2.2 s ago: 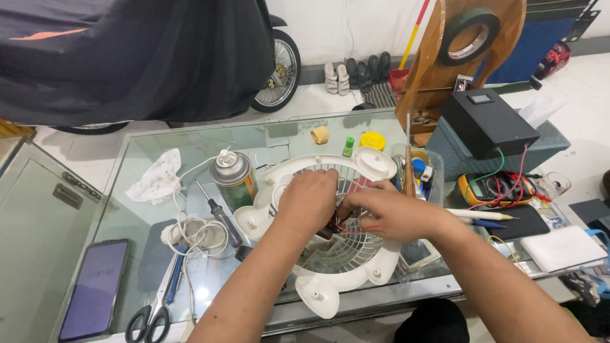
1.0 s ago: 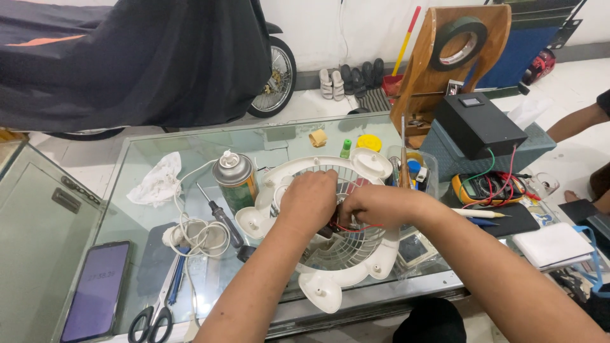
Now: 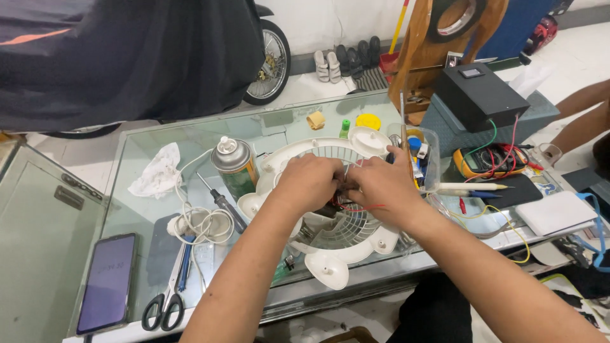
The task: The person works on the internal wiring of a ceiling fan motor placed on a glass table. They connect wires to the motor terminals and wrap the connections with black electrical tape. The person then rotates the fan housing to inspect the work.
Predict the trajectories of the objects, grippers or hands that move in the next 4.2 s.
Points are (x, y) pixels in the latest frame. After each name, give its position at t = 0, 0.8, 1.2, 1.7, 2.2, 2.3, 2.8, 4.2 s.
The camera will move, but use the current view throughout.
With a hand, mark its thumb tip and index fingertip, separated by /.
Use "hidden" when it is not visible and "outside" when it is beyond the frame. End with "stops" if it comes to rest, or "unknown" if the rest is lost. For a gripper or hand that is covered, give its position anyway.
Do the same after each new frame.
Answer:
thin red motor wires: (351, 206) (357, 197) (356, 197) (357, 199) (341, 201) (339, 200) (347, 196) (353, 190)
left hand: (331, 181)/(337, 182) (338, 188)/(341, 188) (340, 187)/(339, 188) (335, 184)/(337, 188) (342, 192)/(343, 185) (342, 194)/(342, 185) (344, 189)/(343, 180) (341, 186)/(338, 179)
right hand: (350, 194)/(352, 191) (355, 191)/(354, 191) (351, 187)/(354, 191) (351, 194)/(353, 190) (349, 188)/(351, 188) (348, 187)/(350, 188) (356, 179)/(358, 176) (345, 183)/(346, 185)

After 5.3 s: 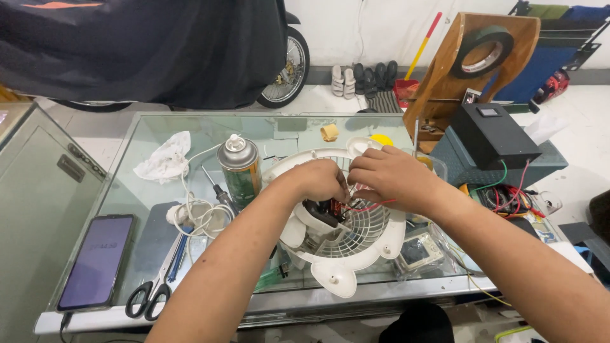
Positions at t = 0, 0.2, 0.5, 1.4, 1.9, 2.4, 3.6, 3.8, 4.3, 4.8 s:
thin red motor wires: (355, 208) (355, 207) (353, 203) (354, 203) (343, 207) (355, 202) (352, 200) (350, 200) (342, 204) (352, 201)
right hand: (357, 197)/(356, 185) (366, 192)/(370, 192) (353, 185)/(363, 200) (356, 200)/(359, 197) (359, 199)/(358, 201) (360, 185)/(363, 185) (351, 192)/(356, 197) (353, 193)/(355, 196) (362, 197)/(358, 195) (370, 189)/(365, 186)

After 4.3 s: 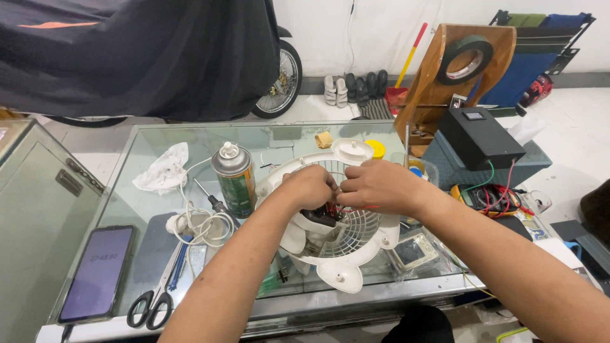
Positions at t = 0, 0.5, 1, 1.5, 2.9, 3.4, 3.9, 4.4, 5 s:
thin red motor wires: (335, 208) (344, 204) (351, 211) (352, 229) (342, 211) (344, 214) (349, 214) (345, 213) (342, 209)
left hand: (337, 197)/(334, 190) (339, 196)/(338, 194) (345, 196)/(348, 194) (344, 197)/(342, 205) (336, 191)/(341, 190) (342, 201)/(350, 200) (343, 210)/(342, 207) (349, 207)/(337, 208) (341, 191)/(337, 191)
right hand: (354, 200)/(350, 199) (360, 192)/(356, 190) (391, 221)/(369, 215) (374, 255)/(371, 256) (355, 215)/(350, 220) (356, 214)/(351, 220) (353, 212)/(347, 213) stops

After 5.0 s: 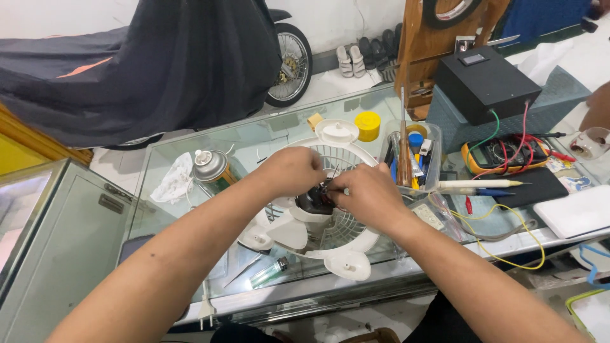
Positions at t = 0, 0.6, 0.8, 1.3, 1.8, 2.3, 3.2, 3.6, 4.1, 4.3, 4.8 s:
thin red motor wires: (325, 191) (341, 194) (344, 199) (336, 199) (328, 197) (333, 196) (327, 197) (328, 196) (331, 201) (332, 203) (326, 200)
left hand: (321, 173)/(320, 173) (330, 182)/(342, 182) (328, 186)/(344, 190) (324, 190)/(335, 188) (327, 180)/(320, 188) (326, 178)/(336, 182) (325, 182)/(320, 188) (321, 175)/(334, 177) (324, 191)/(340, 196) (323, 191)/(335, 193) (328, 183)/(319, 189)
right hand: (334, 196)/(331, 195) (342, 193)/(343, 195) (343, 194)/(345, 198) (338, 195)/(341, 198) (335, 199)/(336, 195) (338, 197)/(339, 196) (332, 199)/(337, 199) (339, 197)/(337, 195) (338, 197)/(337, 198) (335, 199)/(338, 198) (335, 200)/(333, 198)

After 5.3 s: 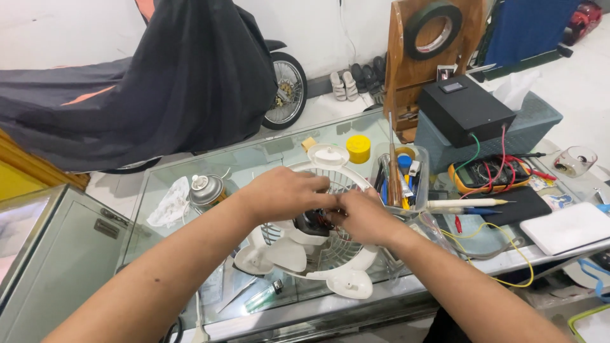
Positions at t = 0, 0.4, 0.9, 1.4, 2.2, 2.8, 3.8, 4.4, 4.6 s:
thin red motor wires: (325, 218) (328, 222) (322, 222) (322, 222) (324, 222) (322, 220) (328, 200) (312, 211) (313, 214)
left hand: (307, 200)/(326, 201) (316, 212)/(322, 211) (321, 204)/(311, 213) (314, 212)/(330, 216) (326, 201)/(322, 210) (321, 195)/(304, 206) (319, 205)/(322, 200) (292, 199)/(293, 194) (291, 191)/(292, 191)
right hand: (329, 217)/(329, 216) (328, 218)/(330, 220) (327, 219)/(327, 219) (331, 219)/(329, 218) (330, 222)/(330, 219) (328, 216)/(327, 214) (337, 183)/(323, 182) (317, 189)/(319, 188) (324, 173)/(316, 167)

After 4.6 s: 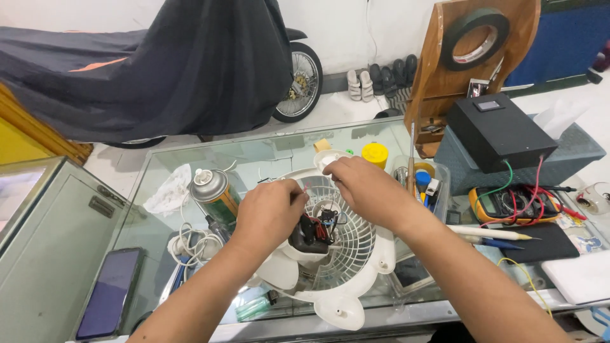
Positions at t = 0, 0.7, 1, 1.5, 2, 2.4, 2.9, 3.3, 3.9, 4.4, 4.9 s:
left hand: (299, 198)/(299, 197) (320, 190)/(323, 195) (325, 190)/(339, 194) (317, 192)/(319, 196) (305, 192)/(302, 195) (307, 188)/(304, 191) (308, 189)/(309, 192) (305, 189)/(317, 184) (313, 194)/(323, 192) (317, 189)/(315, 195) (310, 193)/(325, 189)
right hand: (337, 183)/(328, 174) (344, 201)/(338, 203) (346, 200)/(348, 198) (347, 196)/(346, 195) (328, 196)/(327, 191) (318, 206)/(319, 199) (320, 200)/(320, 197) (323, 197)/(321, 203) (329, 203)/(319, 199) (320, 203)/(324, 203) (327, 200)/(319, 199)

